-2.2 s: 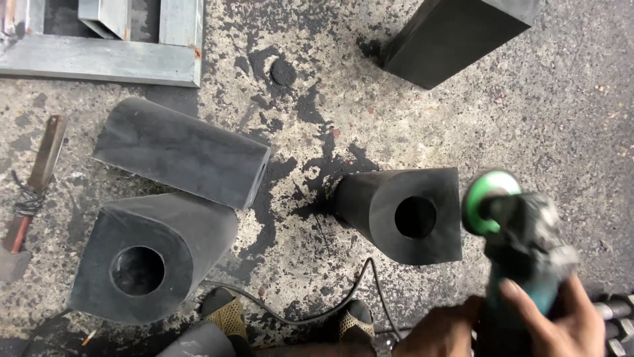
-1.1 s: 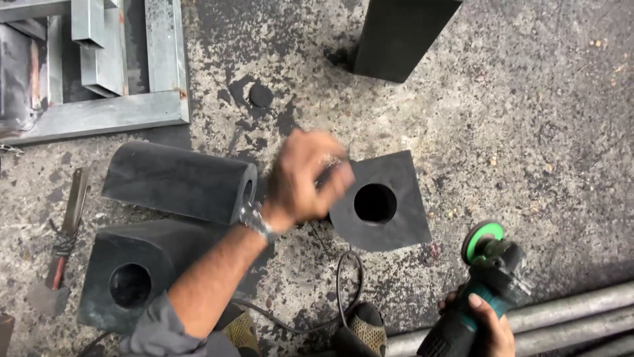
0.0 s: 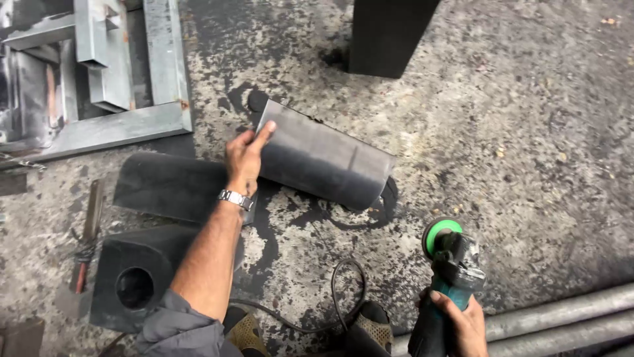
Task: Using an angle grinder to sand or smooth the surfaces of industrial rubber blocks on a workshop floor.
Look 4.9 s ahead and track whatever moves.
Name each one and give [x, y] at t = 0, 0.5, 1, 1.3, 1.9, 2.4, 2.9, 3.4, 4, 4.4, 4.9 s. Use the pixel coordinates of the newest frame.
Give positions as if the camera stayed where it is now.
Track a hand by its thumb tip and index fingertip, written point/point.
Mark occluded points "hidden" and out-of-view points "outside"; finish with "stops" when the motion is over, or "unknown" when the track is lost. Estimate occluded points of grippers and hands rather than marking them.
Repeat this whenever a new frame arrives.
teal angle grinder with green disc: [449, 281] [453, 269] [482, 294] [455, 280] [340, 225] [313, 219] [327, 214] [393, 225] [361, 214] [413, 224] [489, 250]
black D-shaped rubber block with hole: [322, 156] [348, 164] [381, 159] [382, 189] [386, 202] [378, 203] [379, 202] [373, 201] [377, 201] [370, 202] [365, 203]
left hand: [267, 126]/[266, 140] [356, 174]/[317, 153] [367, 157]/[332, 155] [331, 183]/[331, 176] [327, 223]/[315, 200] [316, 231]/[311, 208] [316, 229]/[310, 200] [323, 223]/[309, 204] [326, 222]/[309, 201] [326, 221]/[312, 202] [319, 196]/[314, 190]
right hand: [437, 293]/[437, 284] [440, 287]/[436, 276] [463, 307]/[461, 288] [440, 301]/[444, 288] [327, 245]/[340, 232] [301, 231]/[314, 218] [315, 227]/[328, 217] [378, 233]/[384, 226] [348, 223]/[356, 218] [400, 226]/[405, 223] [483, 248]/[472, 250]

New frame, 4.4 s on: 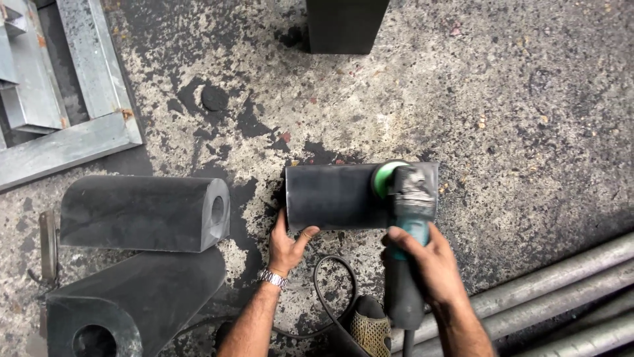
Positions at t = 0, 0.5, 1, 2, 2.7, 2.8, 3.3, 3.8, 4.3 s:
teal angle grinder with green disc: [409, 226] [493, 248] [498, 258] [377, 281] [338, 260] [337, 259] [379, 231] [386, 233] [389, 229]
black D-shaped rubber block with hole: [360, 196] [356, 198] [364, 152] [348, 136] stops
left hand: [313, 228]/[297, 204] [303, 201]/[297, 191] [293, 128]/[304, 132] [288, 139]/[302, 151] [295, 141]/[297, 145] [296, 141]/[297, 146] [294, 141]/[294, 149] stops
right hand: [395, 232]/[400, 224] [487, 247]/[474, 247] [489, 262]/[478, 258] [372, 305]/[376, 278] [330, 273]/[337, 255] [328, 270]/[337, 254] [373, 236]/[377, 236] [381, 236]/[385, 230] [387, 229]/[395, 227]

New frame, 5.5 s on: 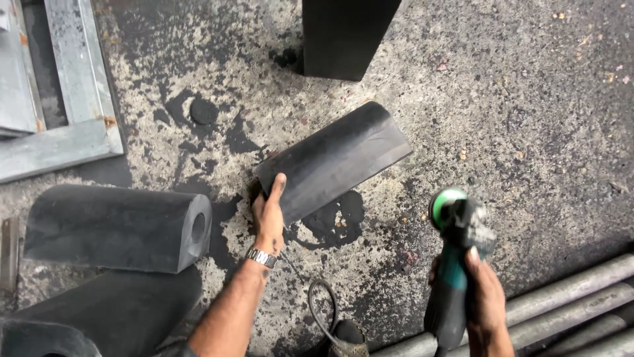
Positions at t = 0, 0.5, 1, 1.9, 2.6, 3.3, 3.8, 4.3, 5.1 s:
teal angle grinder with green disc: [456, 258] [444, 281] [420, 289] [406, 290] [416, 291] [408, 298] [407, 298] [406, 292] [430, 313]
black D-shaped rubber block with hole: [335, 162] [365, 123] [448, 98] [481, 101] [406, 110] [342, 123] [350, 133] [341, 134] [342, 109]
left hand: [279, 176]/[274, 183] [371, 143]/[331, 129] [479, 119]/[486, 85] [397, 172]/[394, 144] [368, 116]/[354, 78] [383, 151]/[413, 117] [361, 187]/[391, 158] [329, 185]/[358, 135] [344, 121]/[298, 89]
right hand: [472, 253]/[445, 252] [459, 277]/[433, 281] [436, 292]/[410, 291] [418, 292]/[399, 290] [424, 298]/[407, 294] [412, 303]/[402, 298] [411, 304]/[401, 301] [407, 308]/[398, 300] [433, 325]/[418, 313]

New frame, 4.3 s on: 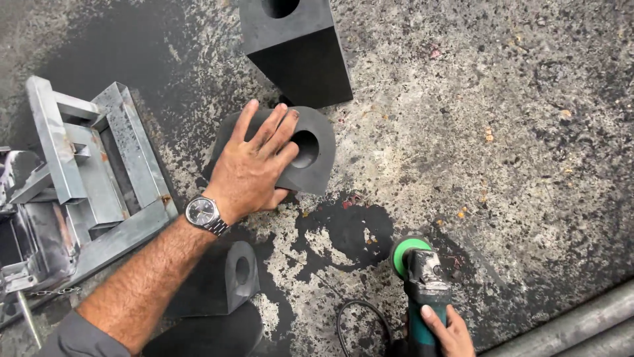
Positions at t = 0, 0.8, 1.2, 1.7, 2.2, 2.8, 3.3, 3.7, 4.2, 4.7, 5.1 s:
teal angle grinder with green disc: [424, 293] [445, 311] outside outside [445, 334] [446, 336] [478, 333] [468, 332] [479, 324] [443, 317] [440, 319]
black D-shaped rubber block with hole: [272, 151] [265, 131] [355, 220] stops
left hand: [281, 195]/[289, 147] [270, 139]/[231, 126] [391, 262]/[360, 223] [380, 248]/[358, 217] [352, 181]/[354, 169] [354, 181]/[353, 169] [355, 182]/[352, 169] [354, 182]/[351, 170] [354, 181]/[354, 170] [348, 175]/[355, 170] [352, 177]/[360, 172]
right hand: [425, 310]/[419, 303] [447, 324]/[435, 314] outside/[521, 336] outside outside/[456, 340] outside/[460, 342] outside/[481, 349] outside/[471, 343] [465, 351]/[471, 337] [436, 336]/[447, 325] [437, 342]/[452, 327]

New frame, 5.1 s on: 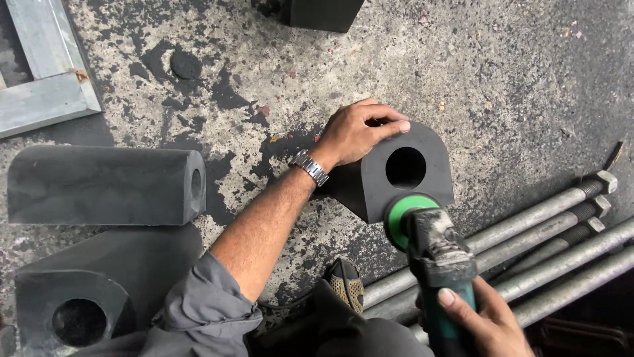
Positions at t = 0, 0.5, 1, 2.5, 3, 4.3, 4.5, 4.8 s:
teal angle grinder with green disc: [441, 270] [427, 261] [425, 243] [446, 263] [444, 274] [438, 250] [467, 266] [450, 256]
right hand: [448, 289]/[444, 276] [434, 279]/[432, 268] [430, 257]/[427, 254] [464, 280]/[452, 270] [456, 292]/[451, 282] [439, 272]/[439, 260] [469, 291]/[465, 279] [454, 283]/[451, 270]

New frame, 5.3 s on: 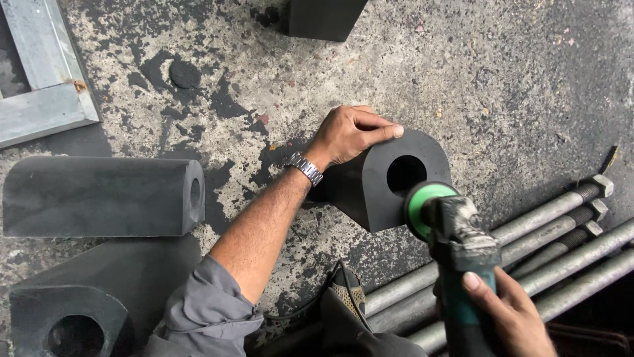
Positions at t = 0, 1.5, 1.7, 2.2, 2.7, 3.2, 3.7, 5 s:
teal angle grinder with green disc: [464, 260] [456, 272] [495, 267] [498, 275] [462, 283] [425, 290] [428, 283] [408, 264]
black D-shaped rubber block with hole: [387, 179] [385, 179] [388, 176] [392, 182] [366, 187] [365, 186] stops
left hand: [396, 137]/[390, 135] [393, 136]/[388, 133] [394, 135]/[387, 133] [389, 171]/[373, 130] [376, 168]/[404, 141] [376, 166]/[386, 134] [376, 166]/[388, 137] [383, 132]/[371, 137]
right hand: [467, 278]/[457, 271] [460, 297]/[453, 281] [501, 281]/[482, 273] [505, 300]/[493, 282] [444, 321]/[452, 289] [427, 333]/[430, 283] [431, 321]/[436, 279] [403, 307]/[418, 261]

